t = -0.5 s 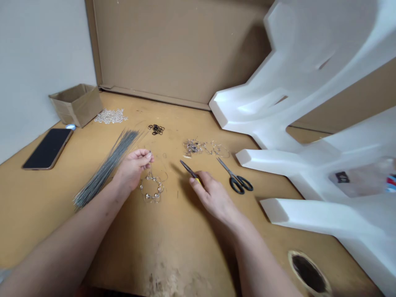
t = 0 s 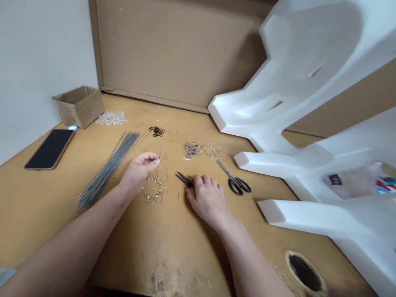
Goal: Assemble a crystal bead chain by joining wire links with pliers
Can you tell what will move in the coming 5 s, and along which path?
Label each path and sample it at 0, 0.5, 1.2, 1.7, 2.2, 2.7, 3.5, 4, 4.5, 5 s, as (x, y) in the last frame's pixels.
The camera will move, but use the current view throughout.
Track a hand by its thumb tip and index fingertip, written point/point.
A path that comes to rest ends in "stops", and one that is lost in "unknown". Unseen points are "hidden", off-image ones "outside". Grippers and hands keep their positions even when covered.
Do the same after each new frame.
yellow-handled pliers: (190, 183) (202, 188) (202, 188) (202, 188) (202, 188) hidden hidden (192, 186) (194, 182) (180, 179)
short thin bent wire: (160, 161) (166, 163) (169, 162) (168, 163) (169, 166) (170, 170) (171, 174) (167, 167) (165, 163) (166, 159)
left hand: (162, 161)/(158, 159) (168, 166)/(164, 164) (163, 160)/(161, 161) (163, 162)/(161, 162) (169, 167)/(166, 165) (172, 177)/(165, 177) (175, 179)/(170, 178) (169, 173)/(164, 172) (165, 169)/(163, 169) (166, 168)/(162, 169)
right hand: (188, 187)/(190, 182) (159, 173)/(158, 171) (175, 162)/(177, 166) (175, 166)/(174, 169) (169, 168)/(171, 171) (171, 168)/(176, 170) (170, 173)/(175, 176) (190, 193)/(192, 187) (198, 187)/(201, 192) (189, 179)/(189, 190)

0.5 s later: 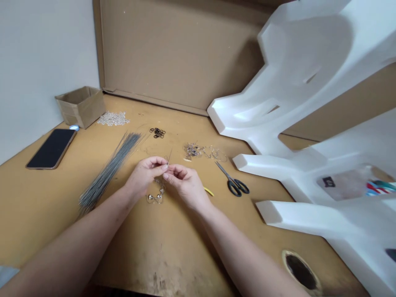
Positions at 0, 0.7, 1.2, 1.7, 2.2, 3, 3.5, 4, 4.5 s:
yellow-handled pliers: (204, 189) (204, 189) (204, 189) (204, 189) hidden hidden (192, 187) (195, 183) (182, 180)
short thin bent wire: (168, 164) (171, 163) (170, 164) (171, 167) (172, 171) (174, 175) (169, 168) (167, 164) (168, 160)
left hand: (170, 166)/(166, 164) (165, 161)/(164, 162) (166, 163)/(163, 163) (171, 168)/(168, 166) (174, 178)/(167, 177) (177, 179)/(172, 179) (170, 173)/(166, 173) (167, 170)/(165, 170) (168, 168)/(164, 170)
right hand: (162, 173)/(160, 171) (176, 163)/(178, 167) (176, 167)/(175, 170) (170, 168)/(173, 171) (173, 169)/(178, 171) (172, 174)/(177, 177) (191, 193)/(193, 187) (199, 188)/(202, 193) (191, 180)/(191, 190)

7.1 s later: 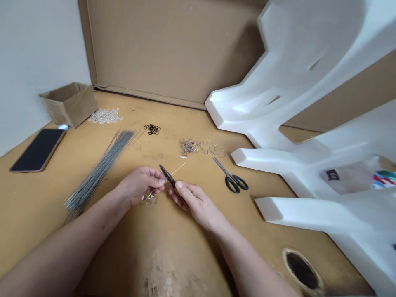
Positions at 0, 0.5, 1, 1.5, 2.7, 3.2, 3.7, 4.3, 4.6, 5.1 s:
yellow-handled pliers: (173, 183) (172, 181) (173, 179) (173, 179) (174, 184) (166, 188) (160, 197) (187, 179) (185, 181) (178, 177)
short thin bent wire: (173, 173) (171, 174) (170, 171) (170, 171) (166, 178) (156, 172) (162, 175) (154, 160) (157, 162) (168, 180)
left hand: (167, 183)/(163, 181) (166, 181)/(163, 180) (165, 179)/(162, 180) (164, 180)/(162, 181) (164, 183)/(163, 184) (159, 164)/(153, 165) (167, 177)/(159, 178) (156, 161)/(151, 162) (158, 164)/(155, 164) (174, 178)/(168, 177)
right hand: (174, 180)/(171, 197) (173, 182)/(174, 194) (171, 181)/(172, 189) (171, 181)/(172, 188) (174, 179)/(168, 196) (167, 190)/(171, 203) (162, 200)/(167, 212) (181, 181)/(181, 183) (183, 184)/(184, 181) (162, 186)/(161, 188)

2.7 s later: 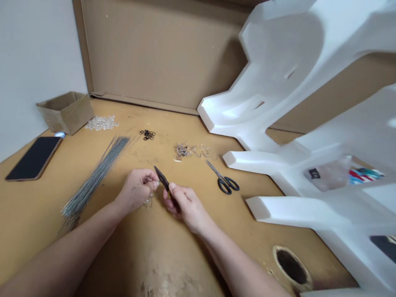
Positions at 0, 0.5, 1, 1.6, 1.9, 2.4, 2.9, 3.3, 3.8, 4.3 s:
yellow-handled pliers: (167, 186) (160, 191) (154, 199) (180, 182) (179, 184) (187, 188) stops
short thin bent wire: (160, 181) (151, 175) (156, 178) (148, 164) (151, 167) (162, 183) (163, 179) (163, 180) (169, 183) (167, 185)
left hand: (158, 186)/(157, 187) (153, 168)/(147, 169) (160, 180)/(154, 182) (150, 165)/(145, 166) (152, 168)/(149, 168) (167, 181)/(162, 180) (162, 175)/(161, 176) (163, 179)/(161, 178) (168, 189)/(166, 186) (165, 189)/(162, 193)
right hand: (167, 182)/(163, 199) (161, 192)/(165, 206) (157, 202)/(162, 215) (175, 184)/(175, 186) (177, 187)/(179, 184) (156, 189)/(155, 191) (165, 183)/(165, 187) stops

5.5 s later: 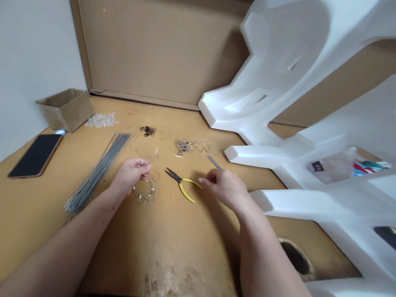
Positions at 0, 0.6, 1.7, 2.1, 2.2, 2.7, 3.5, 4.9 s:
short thin bent wire: (153, 161) (155, 165) (156, 163) (156, 163) (156, 161) (151, 163) (147, 163) (148, 170)
left hand: (154, 166)/(149, 169) (157, 168)/(153, 170) (156, 168)/(154, 172) (156, 167)/(153, 170) (156, 166)/(153, 170) (152, 164)/(149, 168) (138, 160)/(138, 164) (148, 158)/(144, 161)
right hand: (196, 179)/(203, 184) (153, 162)/(157, 165) (155, 163)/(156, 167) (156, 163)/(157, 168) (156, 163)/(157, 167) (158, 162)/(161, 164) (157, 165)/(161, 166) (148, 177)/(151, 178)

